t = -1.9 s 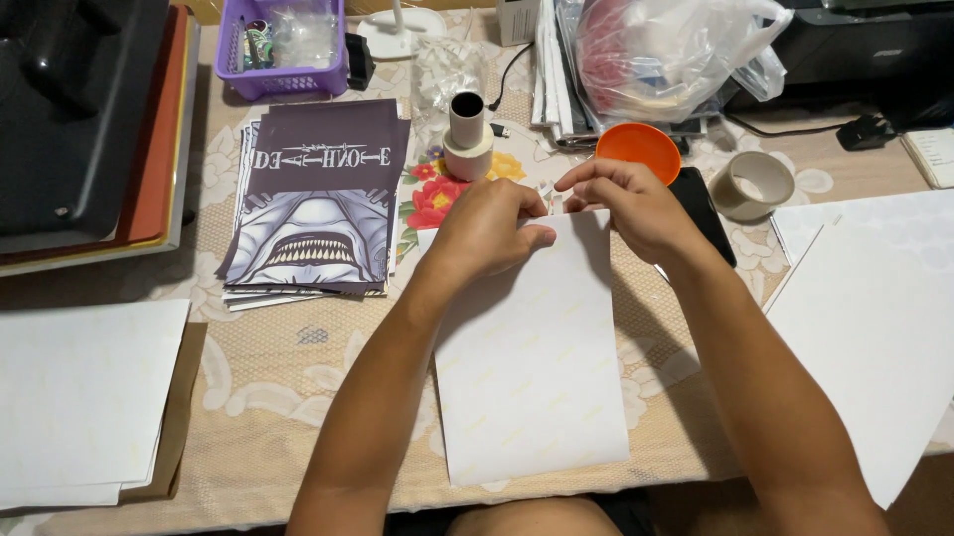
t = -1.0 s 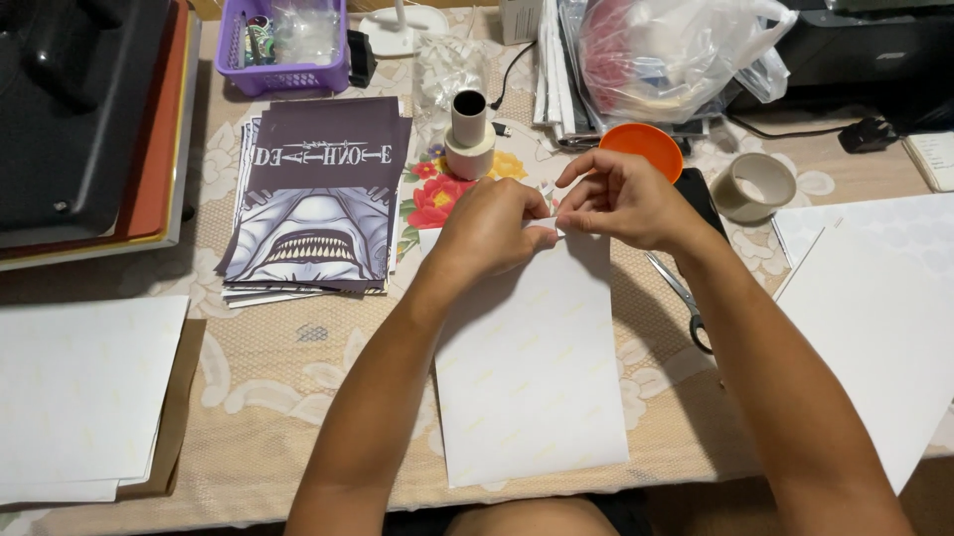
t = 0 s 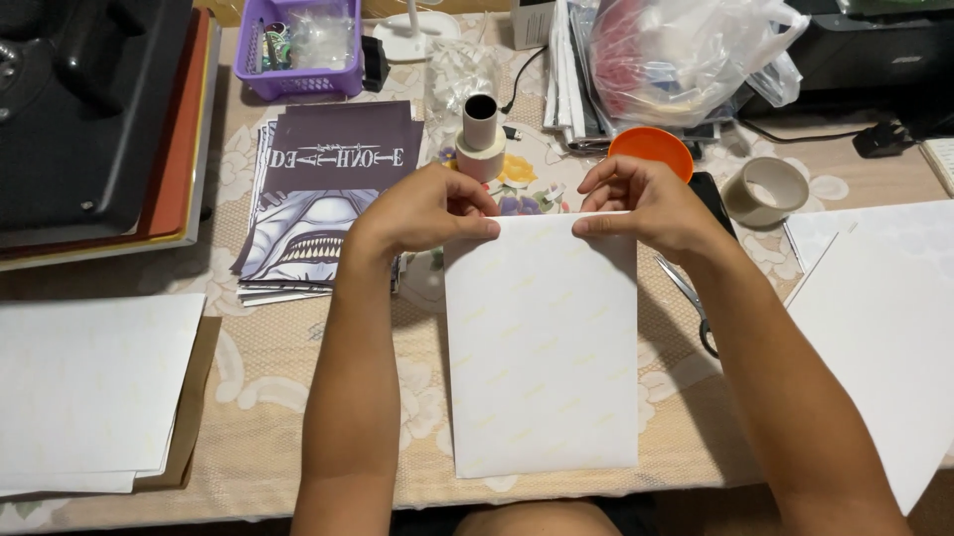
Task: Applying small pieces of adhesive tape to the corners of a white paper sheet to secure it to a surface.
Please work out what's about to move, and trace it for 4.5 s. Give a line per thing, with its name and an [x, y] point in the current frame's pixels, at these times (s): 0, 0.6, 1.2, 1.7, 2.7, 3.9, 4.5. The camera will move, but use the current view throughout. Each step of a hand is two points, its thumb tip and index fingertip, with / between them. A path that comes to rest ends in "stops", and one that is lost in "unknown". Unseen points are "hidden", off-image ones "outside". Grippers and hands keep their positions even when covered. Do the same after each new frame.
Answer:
white paper sheet with faint yellow watermark: [543, 345] [542, 345] [529, 323] [515, 241] [544, 341] [524, 355] [531, 356]
left hand: [491, 236]/[496, 222] [508, 252]/[504, 237] [495, 209]/[493, 212] [405, 147]/[405, 152] [409, 382]/[436, 337] [450, 252]/[443, 238] [461, 251]/[439, 236]
right hand: [582, 233]/[580, 190] [584, 237]/[584, 191] [603, 225]/[606, 195] [644, 301]/[645, 273] [630, 249]/[608, 212] [637, 180]/[616, 163] [644, 185]/[638, 169]

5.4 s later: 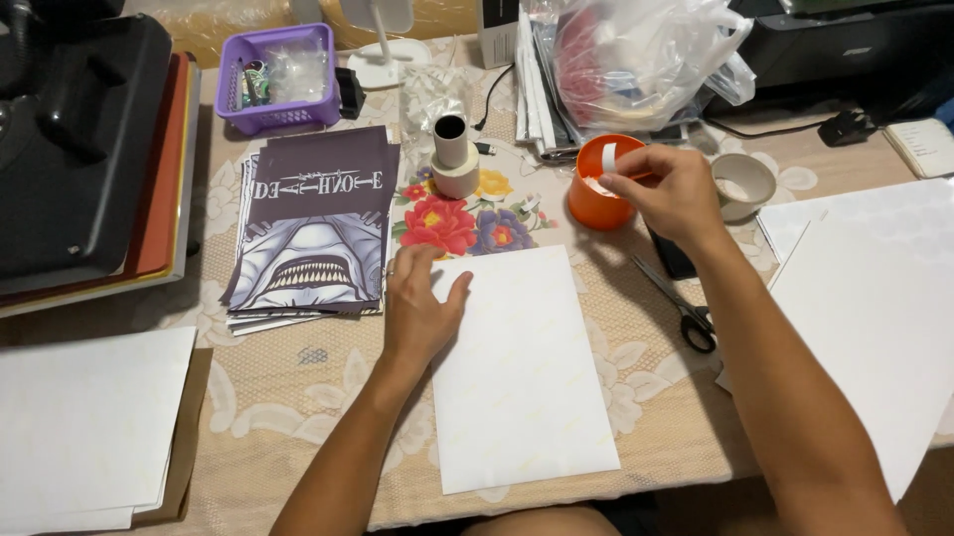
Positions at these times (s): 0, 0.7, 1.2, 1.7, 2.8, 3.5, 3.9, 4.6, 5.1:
small piece of white tape: [608, 158] [529, 291] [530, 283] [529, 286] [529, 286] [544, 272] [557, 259] [590, 226] [605, 218]
left hand: [467, 276]/[444, 254] [520, 284]/[524, 276] [521, 287]/[520, 262] [520, 290]/[512, 264] [521, 286]/[511, 262] [519, 287]/[515, 272] [499, 221]/[487, 211] [524, 252]/[511, 241] [510, 319]/[496, 258]
right hand: [604, 181]/[613, 168] [540, 298]/[537, 280] [548, 270]/[534, 277] [553, 267]/[534, 278] [534, 288]/[532, 280] [568, 253]/[556, 256] [569, 248]/[563, 269] [604, 224]/[577, 249] [611, 214]/[576, 244]

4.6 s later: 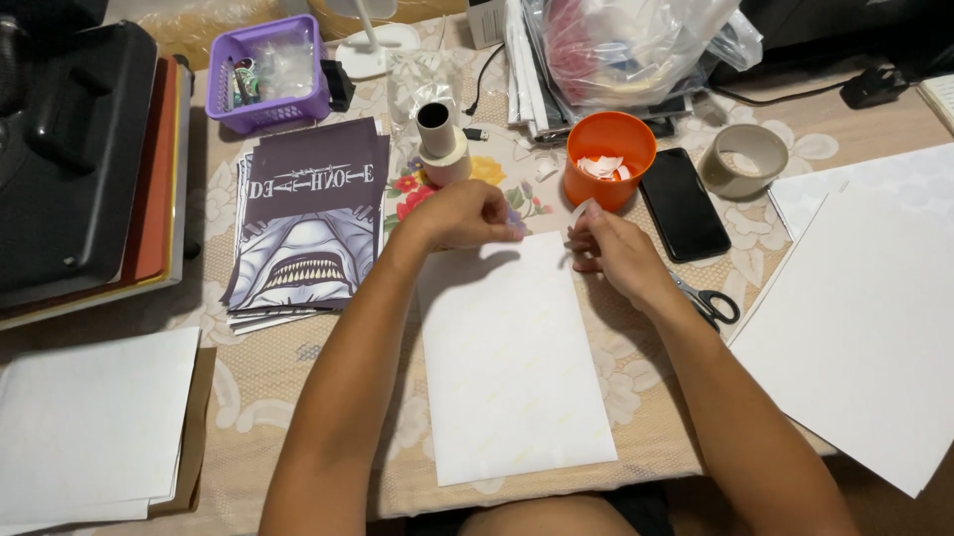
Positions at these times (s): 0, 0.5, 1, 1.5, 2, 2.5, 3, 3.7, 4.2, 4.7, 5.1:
small piece of white tape: [581, 210] [596, 200] [592, 202] [582, 206] [592, 202] [592, 196] [555, 172] [553, 191] [550, 196] stops
left hand: [515, 239]/[503, 228] [502, 309]/[489, 247] [502, 310]/[489, 244] [502, 313]/[489, 240] [512, 285]/[495, 236] [507, 264]/[498, 229] [501, 267]/[500, 222] [515, 237]/[512, 216] stops
right hand: [596, 208]/[570, 234] [601, 197]/[568, 229] [600, 198]/[568, 231] [591, 205]/[561, 230] [596, 203]/[558, 228] [601, 196]/[574, 211] [562, 154]/[557, 155] [557, 180]/[549, 177] [551, 194]/[543, 183] stops

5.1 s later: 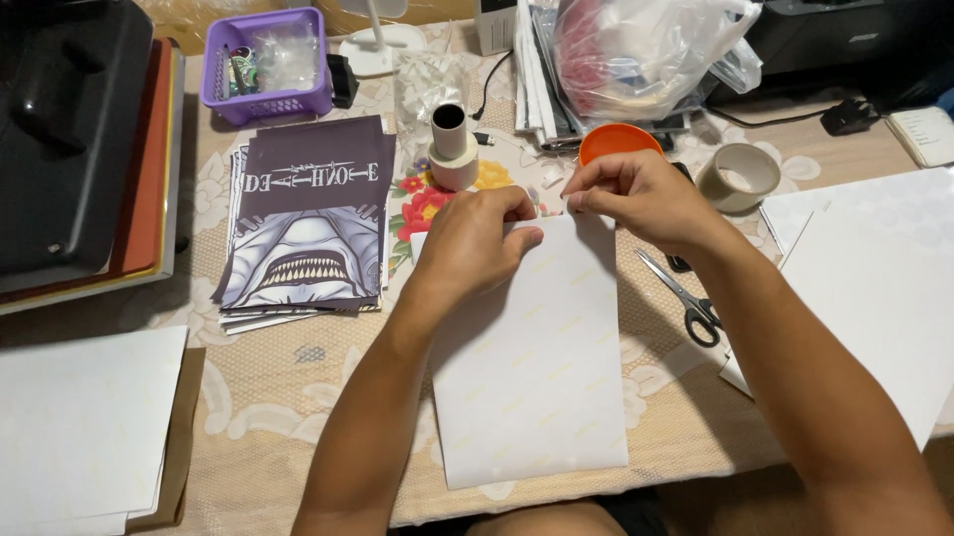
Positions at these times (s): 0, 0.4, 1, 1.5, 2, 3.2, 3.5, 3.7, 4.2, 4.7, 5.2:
white paper sheet with faint yellow watermark: [526, 351] [520, 349] [515, 354] [512, 351] [516, 347] [529, 327] [529, 310] [503, 282] [496, 227] [535, 311] [529, 319]
left hand: [533, 234]/[532, 222] [528, 233]/[525, 223] [532, 233]/[528, 223] [530, 232]/[527, 222] [529, 232]/[522, 222] [449, 245]/[452, 213] [444, 255]/[441, 230] [413, 222]/[410, 209] [382, 170]/[378, 162] [458, 240]/[446, 230] [452, 247]/[427, 217]
right hand: [573, 201]/[564, 191] [574, 198]/[563, 185] [567, 206]/[560, 175] [562, 231]/[549, 185] [567, 222]/[562, 180] [572, 213]/[575, 180] [581, 196]/[584, 173] [564, 243]/[563, 216] [568, 345]/[576, 279] [583, 423]/[608, 336] [654, 166]/[640, 166]

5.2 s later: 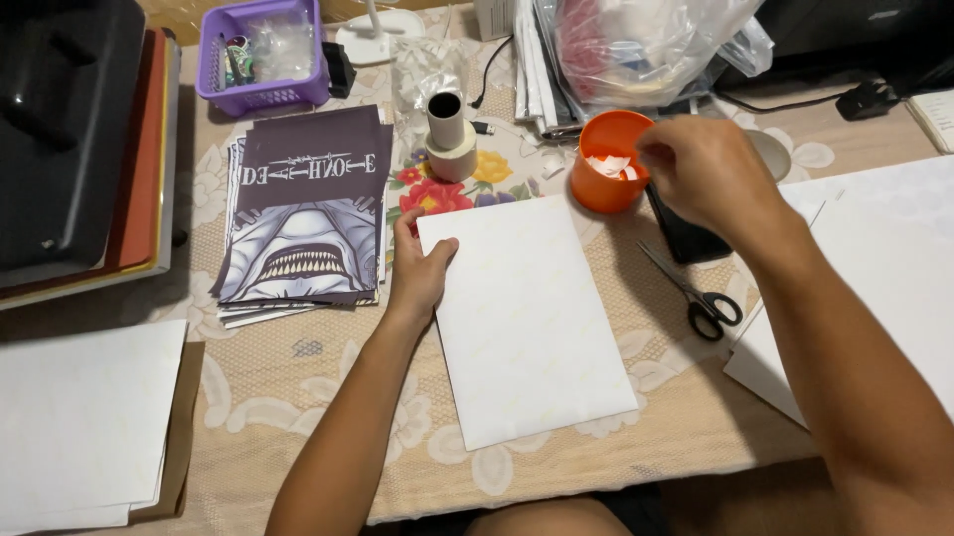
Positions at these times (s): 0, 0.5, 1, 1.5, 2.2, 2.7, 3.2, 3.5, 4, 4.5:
white paper sheet with faint yellow watermark: [525, 319] [521, 321] [524, 317] [522, 330] [533, 336] stops
small piece of white tape: hidden hidden hidden hidden [615, 140] [574, 244] [573, 264] [575, 272] [576, 271] [584, 277]
left hand: [452, 241]/[426, 211] [447, 244]/[423, 214] [445, 235]/[418, 200] [454, 243]/[413, 207] [454, 246]/[419, 208] [568, 261]/[568, 254] [568, 273]/[573, 267] [567, 275]/[574, 272] [571, 277]/[578, 272] [578, 275]/[582, 282]
right hand: [660, 156]/[645, 157] [629, 173]/[620, 168] [618, 159]/[615, 167] [618, 158]/[612, 147] [618, 134]/[618, 122] [572, 233]/[573, 252] [584, 263]/[576, 283] [580, 270]/[577, 284] [576, 273]/[577, 284] [580, 285]/[588, 280]

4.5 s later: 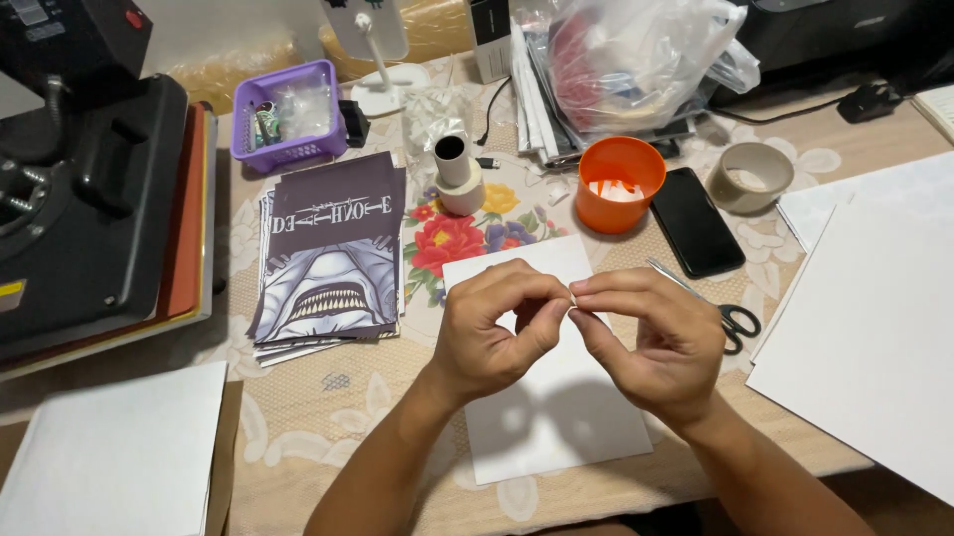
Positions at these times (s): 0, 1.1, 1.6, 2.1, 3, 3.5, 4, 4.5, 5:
white paper sheet with faint yellow watermark: [546, 359] [546, 359] [542, 358] [544, 358] [546, 345] [537, 356] [523, 359] stops
small piece of white tape: [572, 299] [624, 365] [651, 327] [603, 237] [634, 219] [608, 180] [481, 199] [486, 212] [495, 207]
left hand: [567, 298]/[571, 304] [512, 213]/[532, 209] [520, 306]/[488, 258] [519, 310]/[494, 259] [457, 248]/[458, 229] [470, 276]/[478, 248] [469, 269]/[473, 254] stops
right hand: [570, 307]/[576, 302] [632, 359]/[600, 364] [658, 321]/[614, 335] [612, 237]/[590, 257] [645, 224]/[619, 243] [626, 172]/[613, 185] [491, 187]/[489, 186] [492, 211]/[483, 210] [501, 209]/[490, 207]

